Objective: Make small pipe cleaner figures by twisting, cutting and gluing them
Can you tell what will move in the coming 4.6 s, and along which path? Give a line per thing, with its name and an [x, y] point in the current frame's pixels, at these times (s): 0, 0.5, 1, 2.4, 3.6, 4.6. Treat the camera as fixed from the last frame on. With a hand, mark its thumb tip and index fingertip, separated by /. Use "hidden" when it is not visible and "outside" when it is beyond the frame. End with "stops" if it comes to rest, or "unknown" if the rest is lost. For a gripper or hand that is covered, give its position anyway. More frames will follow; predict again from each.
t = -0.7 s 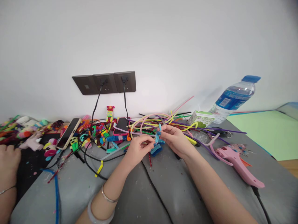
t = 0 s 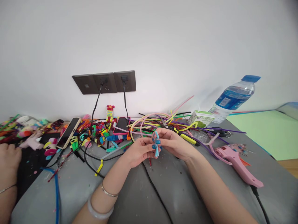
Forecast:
short light blue pipe cleaner strip: [157, 144] [156, 137] [155, 139] [155, 144] [155, 154] [152, 137]
left hand: [158, 145]/[159, 146] [157, 141]/[157, 143] [157, 143]/[155, 144] [158, 148]/[153, 149] [156, 157]/[156, 158] [151, 138]/[150, 138]
right hand: [156, 141]/[156, 139] [155, 137]/[158, 137] [158, 135]/[157, 136] [157, 138]/[154, 137] [158, 149]/[157, 152] [158, 133]/[158, 136]

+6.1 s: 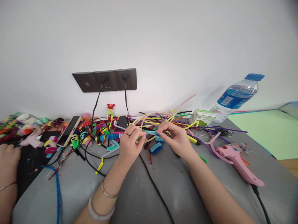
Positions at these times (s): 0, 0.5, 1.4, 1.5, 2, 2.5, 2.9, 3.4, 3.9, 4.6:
short light blue pipe cleaner strip: [151, 133] [153, 135] [155, 142] [155, 141] [155, 141] [154, 138] [155, 137] [155, 134] [155, 130] [151, 132]
left hand: [143, 133]/[145, 137] [146, 131]/[150, 132] [156, 140]/[156, 137] [156, 140]/[154, 139] [156, 139]/[153, 140] [152, 134]/[148, 135] [152, 135]/[148, 134] [152, 135]/[149, 131] [149, 131]/[148, 130] [150, 132]/[146, 132]
right hand: [158, 132]/[158, 134] [160, 131]/[157, 131] [157, 134]/[154, 134] [156, 135]/[154, 135] [156, 138]/[150, 135] [159, 134]/[159, 136] [160, 129]/[158, 128] [163, 126]/[164, 130] [163, 126]/[160, 125] [155, 132]/[157, 134]

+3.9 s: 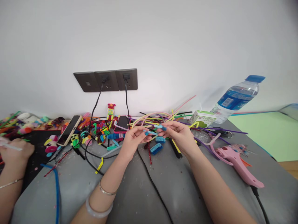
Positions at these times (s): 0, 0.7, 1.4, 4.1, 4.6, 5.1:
short light blue pipe cleaner strip: [155, 131] [151, 132] [150, 132] [158, 137] [157, 141] [155, 146]
blue coiled pipe cleaner block: [156, 148] [156, 148] [156, 148] [156, 148] [157, 144] [155, 132]
pink hot glue gun: [237, 162] [237, 162] [237, 162] [237, 162] [241, 163] [248, 163]
left hand: [149, 131]/[148, 130] [150, 132]/[146, 132] [150, 131]/[147, 132] [153, 147]/[152, 145] [151, 148]/[154, 143] [151, 138]/[151, 130]
right hand: [163, 127]/[161, 126] [155, 132]/[157, 134] [152, 136]/[155, 139] unknown

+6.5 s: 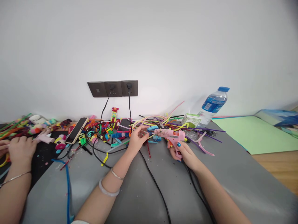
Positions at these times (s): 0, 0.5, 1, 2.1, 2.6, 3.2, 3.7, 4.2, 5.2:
short light blue pipe cleaner strip: [153, 142] [153, 142] [153, 142] [153, 142] [153, 142] [153, 142] [152, 142] [154, 132] [156, 134]
blue coiled pipe cleaner block: [152, 129] [151, 128] [151, 127] [150, 127] [145, 125] [146, 125] [147, 126] [148, 126] [155, 136]
pink hot glue gun: [173, 137] [174, 136] [176, 135] [190, 134] [237, 148] [225, 158] stops
left hand: [150, 134]/[149, 129] [149, 132]/[148, 127] [148, 132]/[147, 127] [148, 131]/[147, 126] [143, 127]/[141, 123] [143, 126]/[142, 123] [144, 127]/[144, 123] [144, 127]/[143, 123] [152, 136]/[154, 130]
right hand: [176, 142]/[168, 149] [177, 142]/[170, 148] [177, 141]/[173, 148] [191, 138]/[186, 152] [233, 156]/[235, 152] [205, 146]/[205, 146] [157, 141]/[155, 143] [159, 134]/[158, 136] [160, 135]/[160, 137]

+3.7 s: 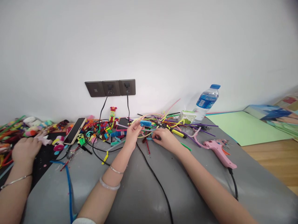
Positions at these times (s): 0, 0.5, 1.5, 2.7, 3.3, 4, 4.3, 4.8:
short light blue pipe cleaner strip: [150, 139] [152, 129] [155, 130] [153, 125] stops
blue coiled pipe cleaner block: [146, 124] [146, 124] [153, 133] [152, 127] stops
left hand: [143, 124]/[142, 121] [143, 125]/[142, 121] [151, 133]/[152, 127] [150, 130]/[148, 125] stops
right hand: [155, 138]/[154, 140] [157, 131]/[156, 133] [158, 132]/[159, 134] [160, 124]/[160, 122] [154, 128]/[152, 122] [153, 129]/[152, 122] [153, 129]/[152, 122] [156, 126]/[153, 122]

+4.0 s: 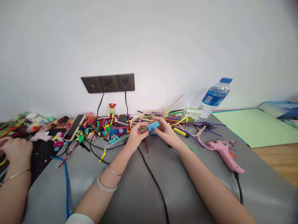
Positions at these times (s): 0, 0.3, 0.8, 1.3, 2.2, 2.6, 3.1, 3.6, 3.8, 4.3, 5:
right hand: [152, 128]/[151, 120] [152, 128]/[151, 120] [154, 125]/[152, 120] [153, 126]/[152, 122] [153, 128]/[151, 121] [154, 126]/[153, 119] [154, 127]/[154, 119] [154, 126]/[155, 118] [154, 127]/[153, 119] [160, 119]/[160, 121] [152, 126]/[151, 123]

